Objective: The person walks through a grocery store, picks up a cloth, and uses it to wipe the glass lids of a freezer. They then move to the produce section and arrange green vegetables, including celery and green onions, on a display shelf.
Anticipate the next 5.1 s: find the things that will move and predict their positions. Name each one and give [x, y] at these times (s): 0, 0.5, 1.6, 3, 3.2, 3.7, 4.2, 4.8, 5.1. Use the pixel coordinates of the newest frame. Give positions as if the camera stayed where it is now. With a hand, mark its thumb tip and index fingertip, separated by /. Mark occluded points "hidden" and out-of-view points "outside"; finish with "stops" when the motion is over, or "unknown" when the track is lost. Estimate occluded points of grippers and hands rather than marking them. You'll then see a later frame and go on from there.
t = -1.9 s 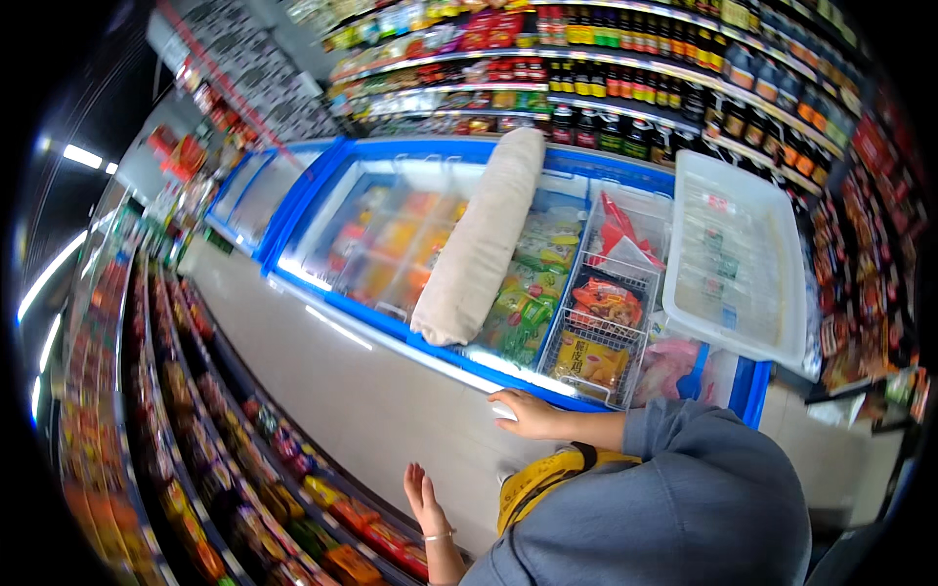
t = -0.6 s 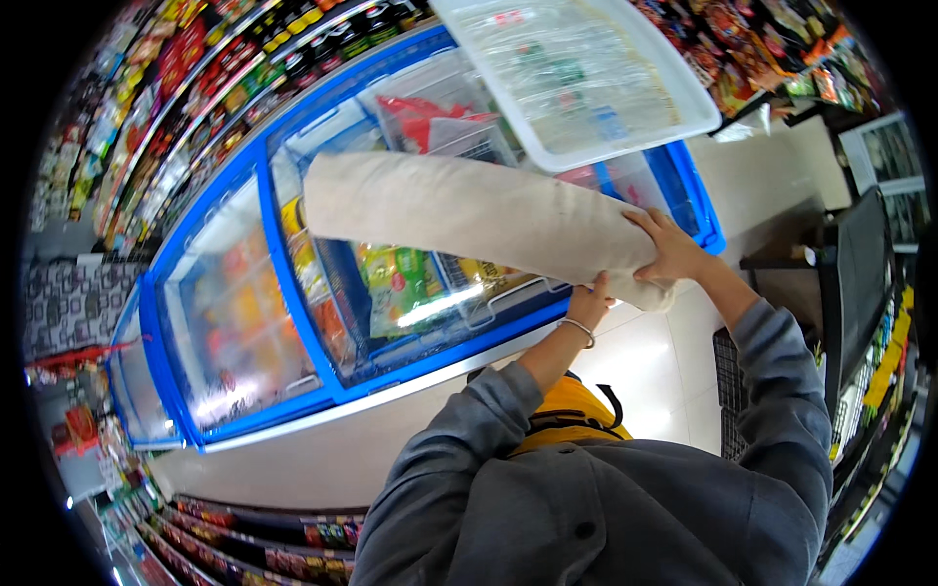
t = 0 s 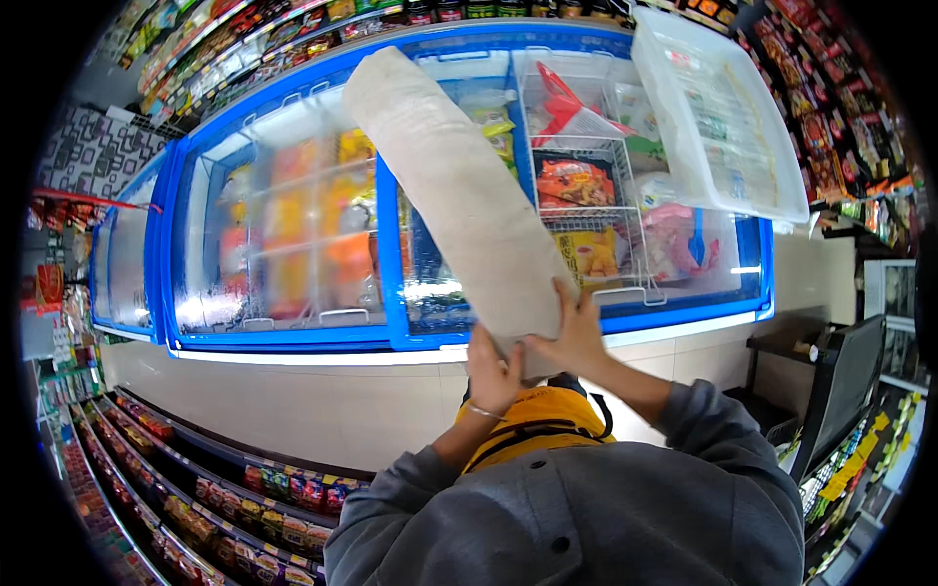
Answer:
rolled beige cloth: [466, 205] [400, 179] [412, 109] [312, 211] [306, 202] [296, 186] [183, 216] [236, 217] [333, 196]
left hand: [517, 346]/[492, 318] [426, 320]/[399, 293] [501, 241]/[467, 219] [378, 303]/[366, 275] [336, 299]/[309, 276] [338, 285]/[306, 247] [218, 276]/[207, 254] [299, 289]/[269, 258] [360, 319]/[347, 267]
right hand: [531, 340]/[562, 279] [453, 357]/[485, 305] [399, 115]/[412, 70] [359, 223]/[379, 190] [343, 267]/[370, 224] [323, 201]/[351, 157] [203, 225]/[215, 184] [269, 232]/[279, 193] [353, 232]/[396, 204]

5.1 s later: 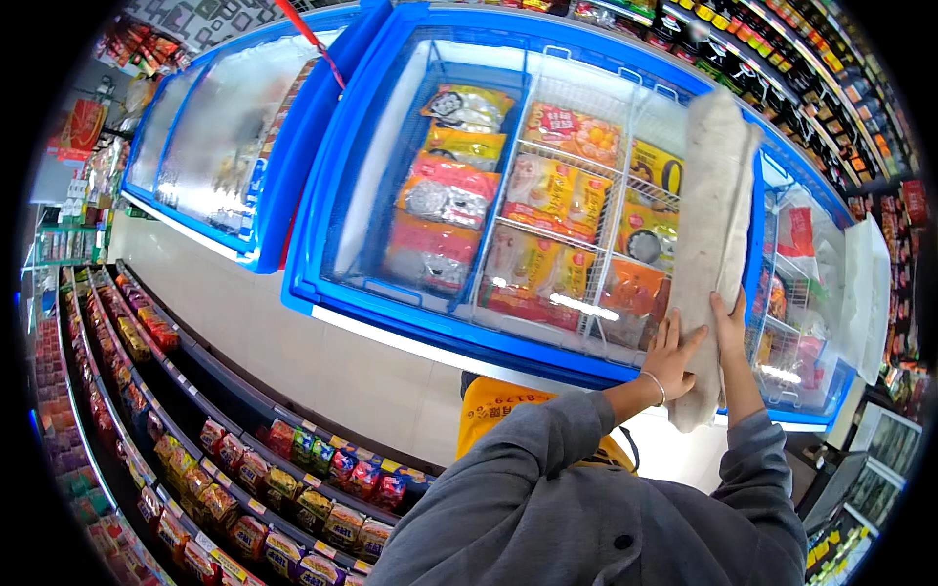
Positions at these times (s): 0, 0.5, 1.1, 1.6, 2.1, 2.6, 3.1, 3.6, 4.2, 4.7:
rolled beige cloth: [711, 249] [551, 227] [446, 145] [509, 64] [569, 49] [557, 68] [495, 154] [417, 181] [183, 238] [231, 143]
left hand: [689, 375]/[701, 326] [483, 343]/[475, 277] [362, 267]/[346, 203] [407, 84]/[417, 33] [410, 48]/[434, 4] [406, 131]/[425, 73] [442, 249]/[423, 226] [382, 289]/[357, 246] [192, 336]/[179, 309] [222, 203]/[221, 181]
right hand: [713, 294]/[738, 284] [530, 262]/[583, 262] [485, 132]/[535, 146] [550, 74]/[590, 114] [547, 44]/[579, 79] [567, 76]/[604, 96] [481, 197]/[538, 176] [443, 217]/[448, 210] [189, 274]/[210, 235] [226, 146]/[258, 111]

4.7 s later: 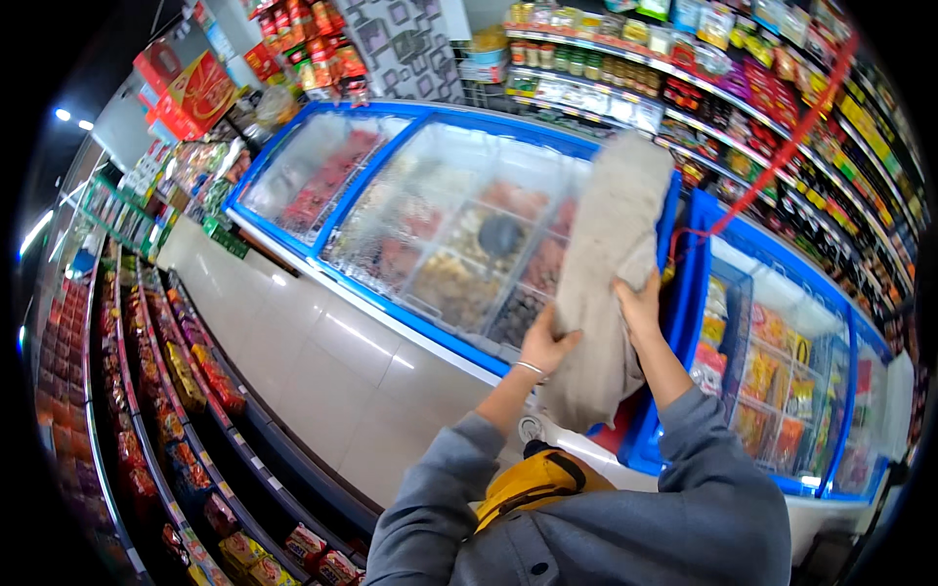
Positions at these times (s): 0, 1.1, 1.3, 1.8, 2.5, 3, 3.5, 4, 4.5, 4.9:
rolled beige cloth: [607, 278] [429, 173] [403, 174] [344, 227] [404, 271] [524, 210] [590, 247] [559, 264] [541, 245] [536, 234]
left hand: [574, 338]/[559, 308] [429, 244]/[418, 217] [405, 242]/[396, 219] [365, 267]/[351, 253] [446, 338]/[437, 320] [532, 255]/[517, 231] [571, 277]/[584, 241] [451, 309]/[467, 256] [420, 269]/[448, 224] [423, 238]/[455, 201]
right hand: [613, 283]/[645, 262] [439, 197]/[464, 174] [412, 197]/[431, 172] [387, 251]/[375, 226] [472, 316]/[457, 281] [529, 261]/[556, 243] [561, 283]/[600, 289] [470, 284]/[486, 307] [614, 240]/[636, 220] [613, 257]/[630, 247]

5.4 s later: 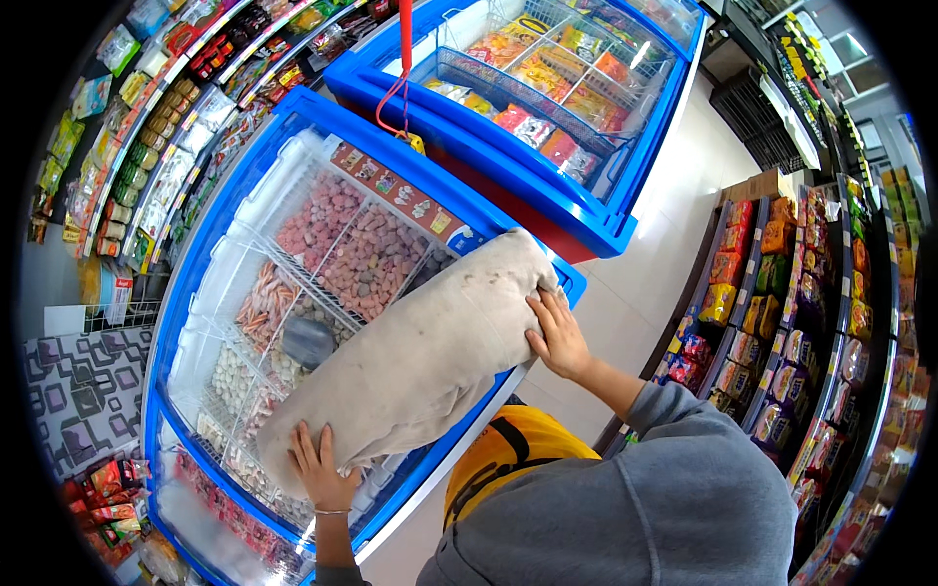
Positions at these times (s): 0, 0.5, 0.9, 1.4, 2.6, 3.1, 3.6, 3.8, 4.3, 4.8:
rolled beige cloth: [410, 366] [340, 384] [308, 434] [262, 507] [231, 573] [211, 569] [210, 567] [209, 563] [238, 576] [257, 579]
left hand: [354, 469]/[325, 427] [350, 483]/[308, 454] [351, 500]/[305, 487] [323, 550]/[281, 543] outside outside outside outside outside/[269, 585] outside
right hand: [529, 333]/[532, 299] [421, 268]/[409, 234] [318, 417]/[312, 374] [254, 492]/[230, 472] outside/[242, 583] outside [182, 543]/[164, 524] [188, 543]/[172, 531] [246, 584]/[238, 585] outside

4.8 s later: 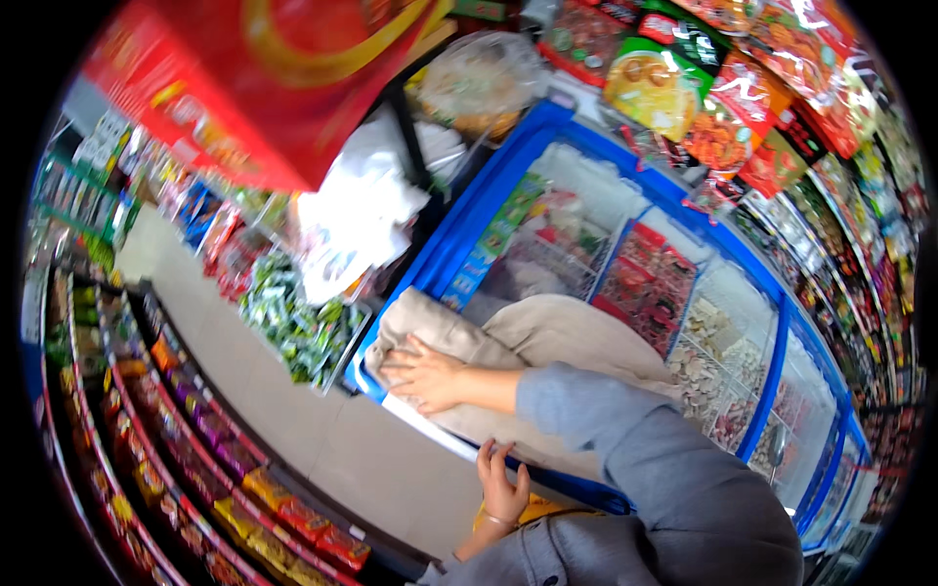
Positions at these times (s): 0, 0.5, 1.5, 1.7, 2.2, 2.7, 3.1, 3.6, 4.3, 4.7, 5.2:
rolled beige cloth: [531, 374] [554, 343] [683, 326] [701, 331] [694, 359] [639, 436] [620, 409] [606, 380] [634, 390] [651, 404] [631, 396]
left hand: [519, 467]/[510, 447] [534, 453]/[525, 425] [614, 403]/[624, 357] [644, 394]/[655, 354] [606, 375]/[632, 322] [546, 389]/[596, 349] [490, 379]/[526, 330] [495, 381]/[514, 337] [479, 432]/[478, 427] [506, 450]/[511, 448] [518, 437]/[518, 375]
right hand: [420, 410]/[392, 393] [484, 282]/[471, 257] [727, 259]/[730, 252] [747, 274]/[749, 270] [754, 342]/[759, 341] [670, 489]/[686, 492] [682, 403]/[702, 400] [581, 466]/[586, 463] [651, 457]/[643, 458] [681, 377]/[680, 365] [619, 426]/[604, 419]

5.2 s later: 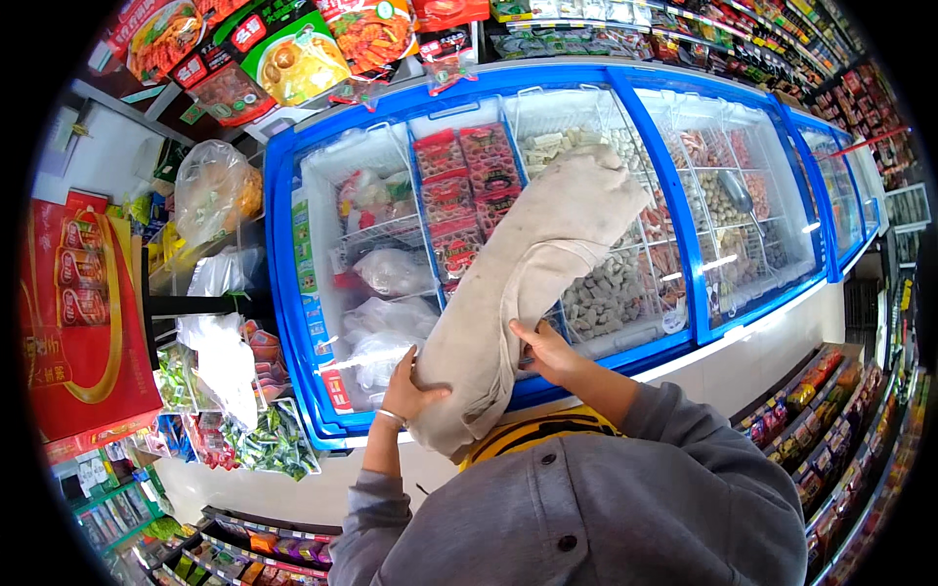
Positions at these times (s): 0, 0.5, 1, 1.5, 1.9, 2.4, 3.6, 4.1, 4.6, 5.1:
rolled beige cloth: [513, 286] [539, 278] [770, 283] [846, 329] [880, 318] [891, 305] [890, 271] [900, 291] [900, 329] [892, 368]
left hand: [447, 396]/[413, 349] [484, 357]/[463, 335] [731, 358]/[723, 338] [809, 369]/[810, 369] [843, 371]/[840, 374] [870, 326]/[866, 338] [891, 277]/[890, 283] [903, 298]/[901, 306] [903, 335]/[901, 344] [896, 381]/[894, 384]
right hand: [513, 324]/[513, 320] [529, 298]/[528, 290] [785, 348]/[788, 325] [839, 401]/[849, 388] [871, 382]/[877, 380] [884, 345]/[888, 344] [891, 326]/[888, 328] [893, 332]/[887, 328] [890, 364]/[887, 360] [886, 401]/[883, 400]

